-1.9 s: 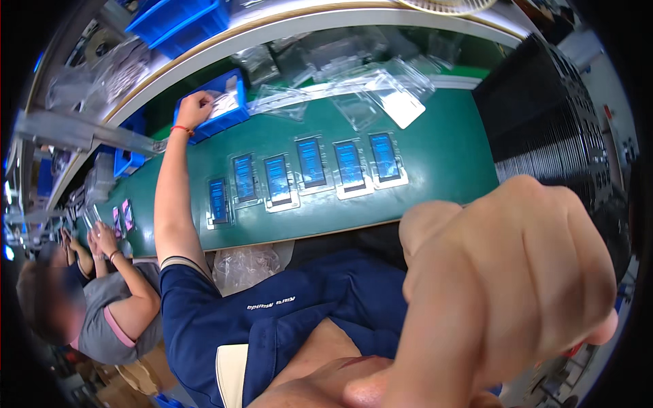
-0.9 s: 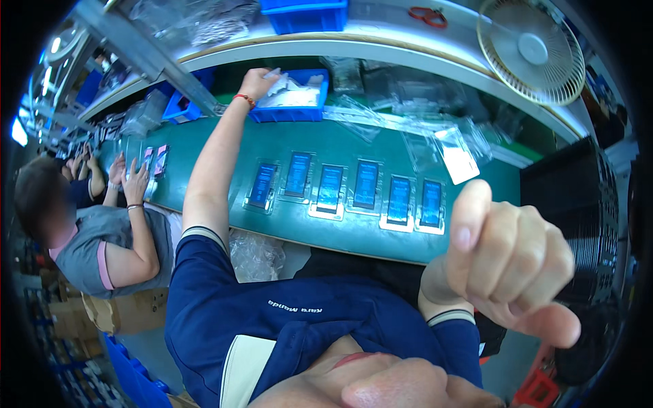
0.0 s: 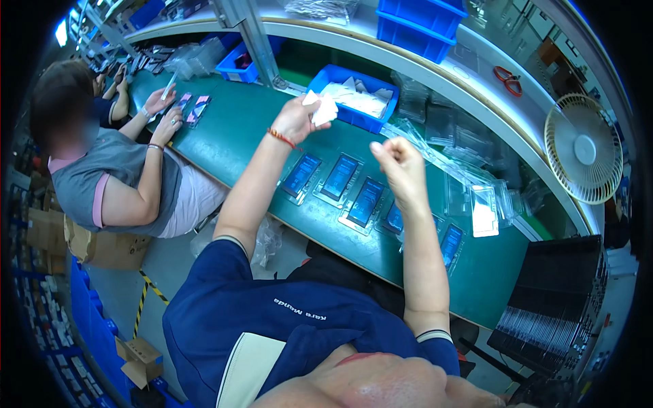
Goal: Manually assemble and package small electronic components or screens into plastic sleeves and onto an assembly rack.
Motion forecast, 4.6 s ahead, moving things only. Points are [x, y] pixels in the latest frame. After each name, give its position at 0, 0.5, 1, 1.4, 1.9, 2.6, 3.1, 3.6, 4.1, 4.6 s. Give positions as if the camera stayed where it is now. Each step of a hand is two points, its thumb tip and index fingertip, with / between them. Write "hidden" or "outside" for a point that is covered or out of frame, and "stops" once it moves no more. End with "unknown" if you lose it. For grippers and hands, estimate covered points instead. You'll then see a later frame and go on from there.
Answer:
bunch of white triangular picks: [321, 108] [285, 175] [291, 184] [317, 188] [359, 213] [380, 222] [396, 240] [378, 194] [369, 192] [362, 106]
white triangular pick: hidden hidden hidden hidden hidden [429, 223] [434, 235] stops
left hand: [317, 98]/[323, 96] [284, 171]/[286, 161] [293, 181]/[294, 171] [325, 191]/[324, 175] [363, 217]/[363, 179] [385, 227]/[392, 206] [397, 244]/[409, 225] [381, 197]/[386, 184] [373, 194]/[378, 181] [365, 111]/[370, 106]
right hand: [371, 145]/[380, 156] [301, 161]/[303, 161] [301, 171]/[305, 168] [332, 180]/[338, 178] [366, 197]/[368, 197] [426, 224]/[429, 224] [416, 239]/[415, 235] [451, 250]/[453, 245] [457, 247]/[463, 249] [427, 243]/[439, 234]

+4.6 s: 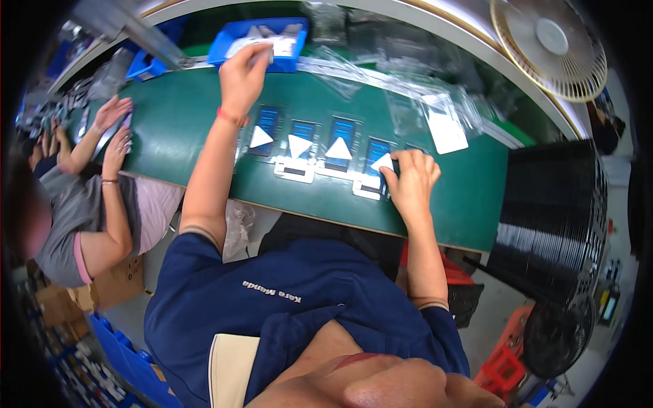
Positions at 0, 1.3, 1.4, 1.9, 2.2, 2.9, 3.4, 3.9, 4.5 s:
blue battery in clear tray: hidden [222, 142] [217, 145] [149, 139] [133, 127] [108, 139] stops
blue battery in clear tray: [265, 132] [258, 124] [252, 125] [171, 121] [149, 126] [106, 147] stops
blue battery in clear tray: [299, 148] [292, 141] [286, 139] [193, 127] [168, 131] [117, 148] stops
blue battery in clear tray: [341, 144] [341, 144] [341, 144] [220, 133] [192, 129] [134, 148] stops
blue battery in clear tray: [375, 166] [372, 160] [365, 155] [242, 142] [209, 124] [153, 145] stops
blue battery in clear tray: hidden [409, 161] [402, 156] [281, 134] [254, 130] [185, 123] stops
white triangular pick: hidden [223, 144] [220, 144] [154, 138] hidden hidden hidden hidden hidden
white triangular pick: [298, 146] [299, 133] [294, 130] [201, 121] [169, 132] hidden hidden hidden hidden
white triangular pick: [339, 150] [339, 150] [339, 150] [224, 137] [193, 119] hidden hidden hidden hidden
white triangular pick: [383, 162] [379, 151] [374, 145] [257, 129] hidden hidden hidden hidden hidden
black plastic tray: hidden hidden hidden hidden hidden [597, 219] [611, 240] [458, 330] [452, 305]
left hand: [266, 55]/[270, 47] [298, 151]/[267, 123] [293, 145]/[265, 120] [199, 131]/[182, 118] [144, 132]/[137, 121] [332, 147]/[343, 132] [363, 172]/[375, 162] [357, 165]/[370, 156] [355, 169]/[366, 154]
right hand: [384, 171]/[395, 158] [375, 197]/[385, 159] [369, 189]/[379, 154] [265, 171]/[267, 137] [195, 156]/[197, 121] [576, 236]/[587, 233] [599, 288]/[611, 275] [461, 306]/[461, 312] [443, 273]/[446, 282]

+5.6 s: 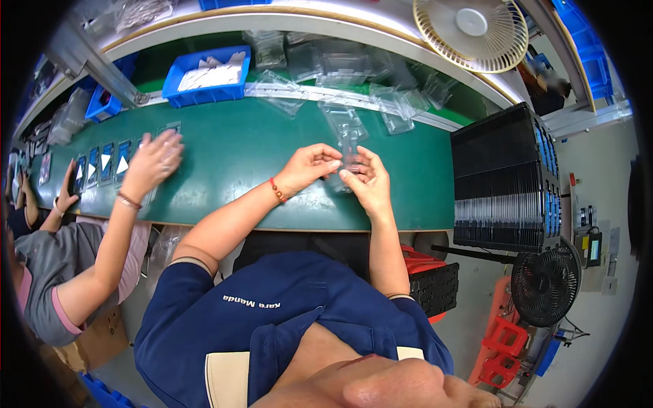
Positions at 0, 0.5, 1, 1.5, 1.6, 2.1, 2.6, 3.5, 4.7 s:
clear plastic tray: [348, 158] [313, 161] [287, 176] stops
clear plastic tray: hidden hidden [344, 172] [346, 186] [349, 184] [349, 184] [349, 184] [349, 184] [370, 188]
clear plastic tray: hidden [348, 161] [341, 177] [394, 174] stops
clear plastic tray: hidden hidden hidden [343, 123] [343, 123] [324, 121] [211, 182] stops
clear plastic tray: hidden hidden hidden hidden hidden hidden hidden [321, 128] [332, 178]
left hand: [337, 164]/[337, 163] [332, 163]/[332, 167] [314, 171]/[310, 166] [343, 179]/[338, 185] [342, 182]/[336, 183] [310, 183]/[304, 169] [197, 180]/[202, 186] [306, 195]/[299, 163] [268, 190]/[242, 162]
right hand: [340, 173]/[357, 148] [354, 175]/[364, 157] [336, 187]/[362, 165] [381, 183]/[405, 169] [371, 165]/[398, 149] [329, 151]/[347, 135] [240, 197]/[255, 168] [340, 128]/[340, 128] [304, 214]/[333, 177]

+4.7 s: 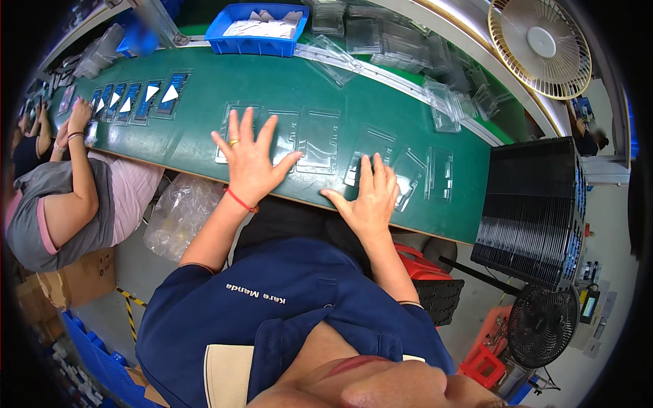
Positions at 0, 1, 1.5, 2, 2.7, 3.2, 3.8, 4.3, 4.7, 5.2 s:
clear plastic tray: [405, 180] [411, 170] stops
clear plastic tray: [237, 133] [267, 123] [268, 121] [260, 121] stops
clear plastic tray: [280, 138] [304, 138] [306, 134] [300, 134] stops
stack of blue batteries: hidden hidden hidden hidden [581, 249] [575, 247] [586, 232] [581, 193] [584, 190] [578, 188]
left hand: [297, 156]/[276, 120] [305, 148]/[291, 119] [319, 180]/[314, 135] [308, 176]/[305, 136] [302, 160]/[302, 139] [298, 155]/[299, 142] [284, 163]/[282, 150] [279, 162]/[274, 151] stops
right hand: [329, 190]/[369, 158] [378, 209]/[416, 171] [383, 197]/[426, 165] [569, 231]/[575, 230] [582, 247]/[584, 253] [574, 243]/[578, 246] [585, 220]/[587, 225] [576, 183]/[586, 194] [580, 181]/[587, 196] [575, 177]/[582, 188]

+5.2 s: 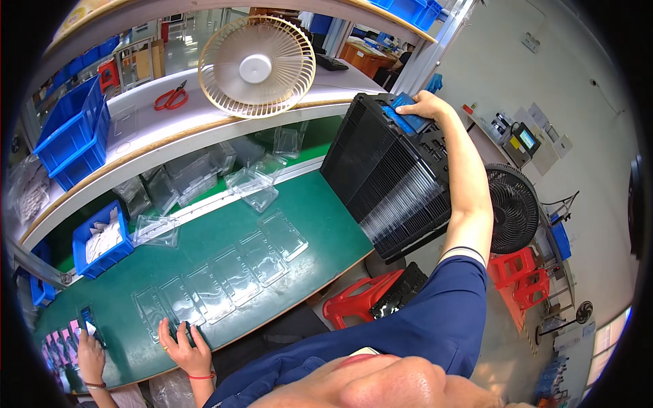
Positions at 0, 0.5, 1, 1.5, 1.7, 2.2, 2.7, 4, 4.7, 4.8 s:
blue battery: hidden hidden hidden [191, 328] [168, 320] [151, 314] stops
blue battery: hidden hidden hidden hidden [170, 343] [166, 339] [184, 296] [177, 301] stops
blue battery: hidden hidden hidden hidden hidden hidden [169, 333] [204, 291] stops
blue battery: hidden hidden hidden hidden hidden hidden hidden [240, 273] [186, 294] [186, 294]
blue battery: hidden hidden hidden hidden hidden hidden hidden [206, 302] [268, 258] [219, 284]
stack of blue batteries: [410, 112] [398, 112] [372, 91] [189, 333] [169, 349] [161, 347] [168, 338] [200, 307] [220, 298] [237, 289]
left hand: [189, 330]/[181, 327] [191, 328]/[184, 325] [216, 329]/[209, 324] [207, 346]/[195, 320] [181, 355]/[167, 336] [179, 350]/[163, 337] [181, 342]/[170, 323] [220, 313]/[206, 294] [234, 304]/[222, 287] [249, 299]/[232, 278]
right hand: [397, 111]/[414, 107] [384, 109]/[397, 109] [359, 92]/[375, 88] [189, 320]/[180, 309] [164, 311]/[152, 292] [162, 319]/[154, 298] [185, 293]/[178, 276] [247, 263]/[245, 240] [271, 254]/[273, 233] [253, 274]/[254, 258]

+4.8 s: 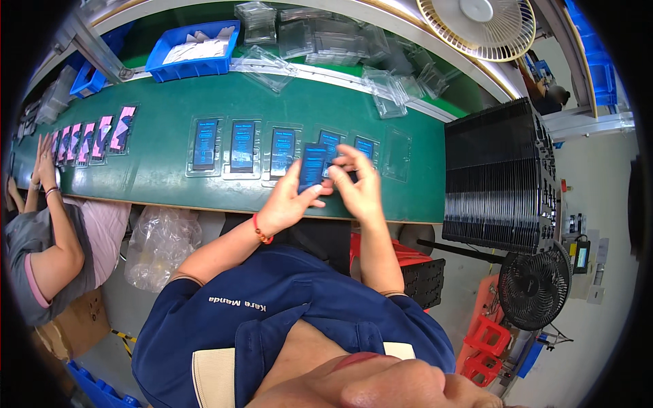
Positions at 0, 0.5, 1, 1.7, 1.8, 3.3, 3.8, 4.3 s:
stack of blue batteries: [313, 169] [392, 154] [343, 143] stops
bunch of white triangular picks: hidden hidden hidden [216, 48] [217, 47] [157, 177] [173, 164] [184, 166]
white triangular pick: hidden hidden hidden hidden hidden [158, 123] [157, 139] [157, 139]
left hand: [319, 186]/[315, 156] [282, 160]/[267, 128] [243, 154]/[224, 125] [212, 58]/[213, 43] [211, 57]/[212, 44] [158, 171]/[160, 163] [177, 162]/[175, 152] [185, 164]/[177, 137]
right hand: [337, 166]/[348, 153] [391, 150]/[404, 147] [346, 145]/[361, 139] [302, 191]/[315, 152] [302, 191]/[315, 151] [160, 121]/[162, 119] [176, 151]/[179, 148] [183, 155]/[185, 150]

